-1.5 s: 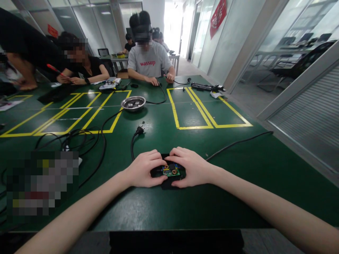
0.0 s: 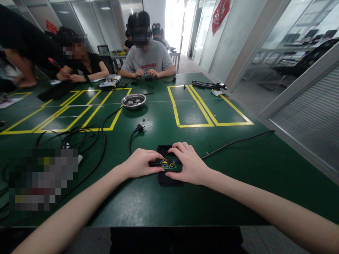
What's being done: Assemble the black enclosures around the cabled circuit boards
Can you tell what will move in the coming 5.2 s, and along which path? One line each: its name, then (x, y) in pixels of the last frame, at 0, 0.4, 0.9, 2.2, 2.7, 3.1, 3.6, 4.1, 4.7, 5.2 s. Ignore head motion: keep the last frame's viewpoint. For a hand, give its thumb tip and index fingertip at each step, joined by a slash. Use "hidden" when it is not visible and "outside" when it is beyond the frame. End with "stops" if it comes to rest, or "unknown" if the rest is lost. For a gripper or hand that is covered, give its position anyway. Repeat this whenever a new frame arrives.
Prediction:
green circuit board with black power cable: (168, 164) (168, 162) (168, 161) (168, 161) (168, 161) (168, 159) (170, 174) (168, 165) stops
black enclosure bottom shell: (170, 181) (170, 181) (170, 181) (170, 181) (170, 181) (170, 181) (170, 181) (169, 171) stops
left hand: (163, 169)/(163, 161) (163, 169)/(162, 160) (163, 167)/(161, 160) (164, 167)/(162, 160) (163, 165)/(162, 159) (162, 165)/(160, 158) (156, 173)/(149, 178) (156, 166)/(149, 171) (156, 164)/(153, 167) (158, 157)/(152, 165)
right hand: (167, 174)/(168, 155) (165, 174)/(167, 154) (166, 171)/(167, 154) (179, 172)/(173, 163) (176, 169)/(172, 160) (182, 159)/(185, 161) (184, 173)/(189, 174) (181, 165)/(186, 165) (177, 159)/(177, 161) (178, 158)/(176, 158)

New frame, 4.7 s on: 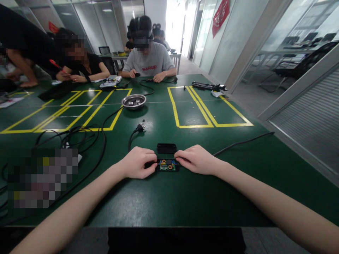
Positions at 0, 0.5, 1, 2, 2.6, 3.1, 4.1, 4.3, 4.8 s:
black enclosure top cover: (167, 148) (167, 148) (167, 148) (168, 152) (168, 160) (168, 164) (170, 161) stops
left hand: (155, 165)/(152, 168) (157, 157)/(151, 165) (160, 156)/(154, 163) (161, 157)/(162, 151) (161, 156)/(161, 156) (164, 180)/(166, 160) (164, 168)/(164, 160) (163, 166)/(163, 162) (165, 166)/(163, 163)
right hand: (176, 160)/(177, 161) (177, 159)/(175, 159) (179, 160)/(181, 163) (175, 156)/(173, 149) (176, 165)/(175, 159) (177, 175)/(174, 164) (176, 164)/(166, 158) (175, 164)/(166, 158) (173, 165)/(165, 158)

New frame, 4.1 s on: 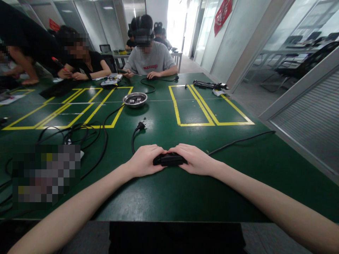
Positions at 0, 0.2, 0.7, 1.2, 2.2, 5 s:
black enclosure bottom shell: (172, 164) (172, 163) (171, 163) (171, 163) (171, 163) (226, 121)
left hand: (165, 165)/(165, 158) (164, 163)/(164, 159) (166, 163)/(164, 161) (172, 167)/(165, 161) (173, 164)/(166, 161) (167, 164)/(171, 158)

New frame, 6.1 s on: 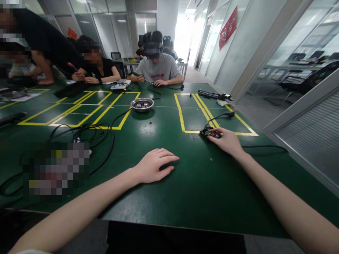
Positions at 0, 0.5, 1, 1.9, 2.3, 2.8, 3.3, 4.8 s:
green circuit board with black power cable: (213, 133) (178, 165) (176, 163) (173, 161) (172, 157) (174, 158) (178, 164) (175, 158)
black enclosure bottom shell: (205, 133) (193, 151) (177, 175) (176, 170) (176, 170) (176, 170) (176, 170) (176, 163)
left hand: (173, 167)/(180, 160) (176, 171)/(175, 164) (173, 165)/(174, 159) (168, 159)/(173, 155) (166, 157)/(168, 154) (167, 156)/(169, 156) (166, 162)/(168, 160) (168, 163)/(165, 160)
right hand: (208, 137)/(210, 133) (177, 171)/(172, 164) (178, 178)/(169, 153) (175, 166)/(172, 156) (172, 162)/(171, 151) (186, 158)/(190, 160) (190, 159)/(198, 163) (184, 156)/(186, 159)

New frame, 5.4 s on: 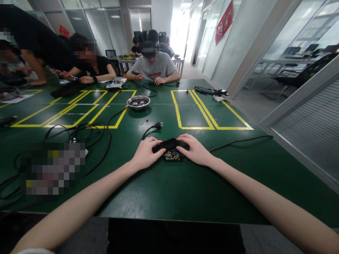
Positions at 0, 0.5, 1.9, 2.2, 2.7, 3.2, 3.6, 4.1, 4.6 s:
black enclosure top cover: (169, 144) (173, 148) (174, 155) (174, 157) (174, 156) (174, 156) (174, 158) (170, 155) (169, 157)
left hand: (164, 150)/(163, 143) (164, 151)/(168, 144) (169, 162)/(170, 154) (170, 164)/(169, 157) (169, 162)/(167, 157) (172, 163)/(170, 156) (174, 166)/(169, 156) (174, 161)/(170, 154) (172, 165)/(167, 157)
right hand: (177, 147)/(175, 142) (179, 150)/(176, 145) (179, 166)/(171, 156) (178, 161)/(170, 156) (175, 161)/(172, 156) (174, 162)/(171, 156) (173, 163)/(172, 156) (176, 161)/(169, 153) (173, 162)/(170, 155)

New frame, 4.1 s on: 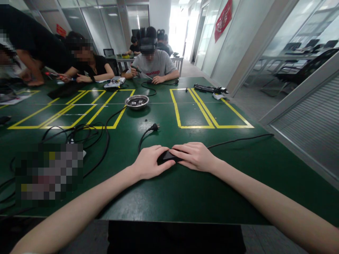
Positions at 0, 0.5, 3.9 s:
black enclosure top cover: (169, 155) (169, 157) (238, 119)
black enclosure bottom shell: hidden (169, 162) (228, 126)
left hand: (174, 161)/(170, 154) (172, 165)/(167, 157) (166, 160)/(170, 154)
right hand: (176, 161)/(169, 153) (173, 162)/(169, 154) (243, 118)/(241, 121)

